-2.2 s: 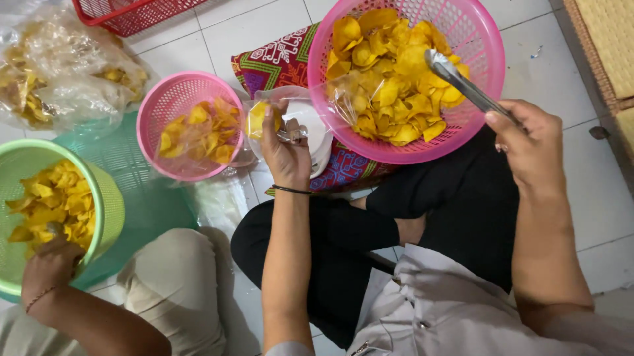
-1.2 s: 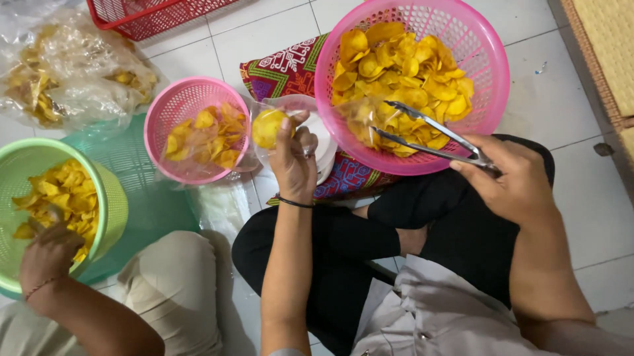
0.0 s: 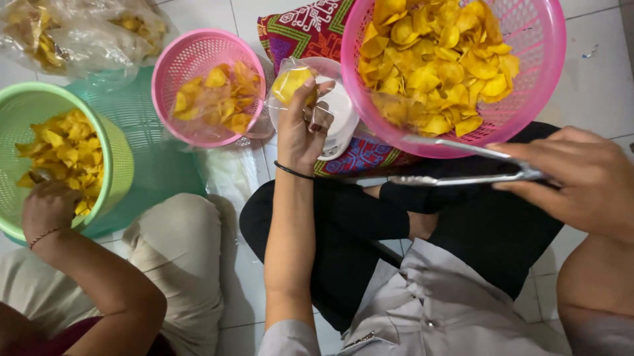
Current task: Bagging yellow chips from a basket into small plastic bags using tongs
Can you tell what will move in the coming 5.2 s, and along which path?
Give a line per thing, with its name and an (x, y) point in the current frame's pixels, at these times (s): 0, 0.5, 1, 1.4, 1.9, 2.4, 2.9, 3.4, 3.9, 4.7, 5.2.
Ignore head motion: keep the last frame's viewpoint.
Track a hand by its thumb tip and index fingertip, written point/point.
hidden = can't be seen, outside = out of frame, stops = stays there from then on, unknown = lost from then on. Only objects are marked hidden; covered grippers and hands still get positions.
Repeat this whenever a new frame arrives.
metal tongs: (472, 165) (531, 118) (463, 139) (432, 135) (508, 96) (519, 104) (504, 121) (448, 134) (442, 134) (430, 142) (426, 140)
small clear plastic bag with chips: (332, 99) (329, 97) (333, 98) (351, 99) (334, 90) (332, 89) (336, 90) (381, 109) (384, 111) (388, 120) (383, 111)
left hand: (311, 81)/(315, 80) (304, 81)/(307, 84) (308, 83)/(311, 75) (328, 87)/(326, 88) (289, 81)/(293, 78) (290, 82)/(293, 80) (307, 82)/(311, 84) (356, 96)/(362, 76) (324, 93)/(358, 62) (334, 89)/(363, 63) (347, 90)/(364, 64)
right hand: (501, 186)/(493, 149) (547, 143)/(555, 124) (497, 158)/(484, 136) (470, 151)/(456, 141) (515, 113)/(528, 105) (529, 119)/(533, 112) (526, 138)/(526, 131) (471, 151)/(470, 140) (461, 152)/(459, 142) (443, 154)/(445, 143) (438, 154)/(440, 144)

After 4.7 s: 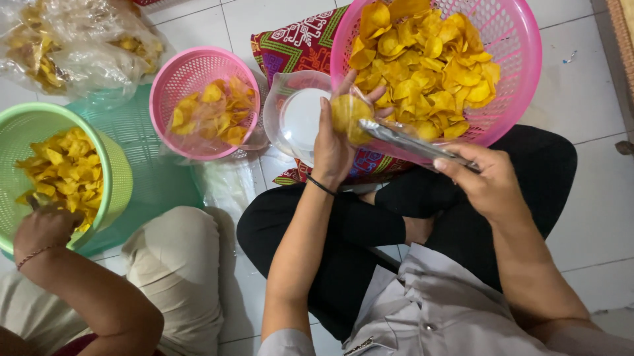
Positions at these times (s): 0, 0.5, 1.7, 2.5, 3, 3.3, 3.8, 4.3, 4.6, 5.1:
metal tongs: (420, 146) (416, 144) (509, 95) (459, 125) (495, 94) (496, 94) (466, 87) (495, 112) (473, 127) (422, 120)
small clear plastic bag with chips: (378, 127) (374, 119) (315, 97) (322, 98) (324, 96) (326, 99) (325, 96) (325, 99) (333, 102) (364, 107)
round yellow chip: hidden hidden hidden hidden (436, 61) (436, 61) (427, 62) (420, 83) (395, 105) (361, 100)
left hand: (325, 99)/(352, 73) (338, 99)/(353, 74) (278, 96)/(281, 87) (284, 95)/(283, 83) (286, 95)/(291, 92) (290, 97)/(293, 94) (288, 94)/(296, 89) (292, 95)/(300, 97) (309, 92)/(312, 87) (342, 98)/(347, 91)
right hand: (433, 157)/(435, 147) (428, 158)/(429, 148) (517, 121)/(525, 107) (472, 140)/(475, 119) (508, 115)/(518, 91) (501, 112)/(517, 98) (475, 109)/(485, 95) (517, 135)/(531, 105) (494, 150)/(502, 118) (453, 143)/(452, 118)

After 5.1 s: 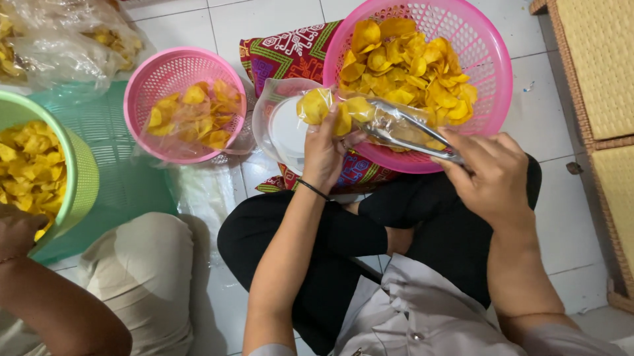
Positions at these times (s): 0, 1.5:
metal tongs: (414, 132) (435, 137)
small clear plastic bag with chips: (357, 117) (320, 98)
round yellow chip: (359, 109) (303, 105)
left hand: (336, 107)/(340, 102) (282, 97)/(291, 89)

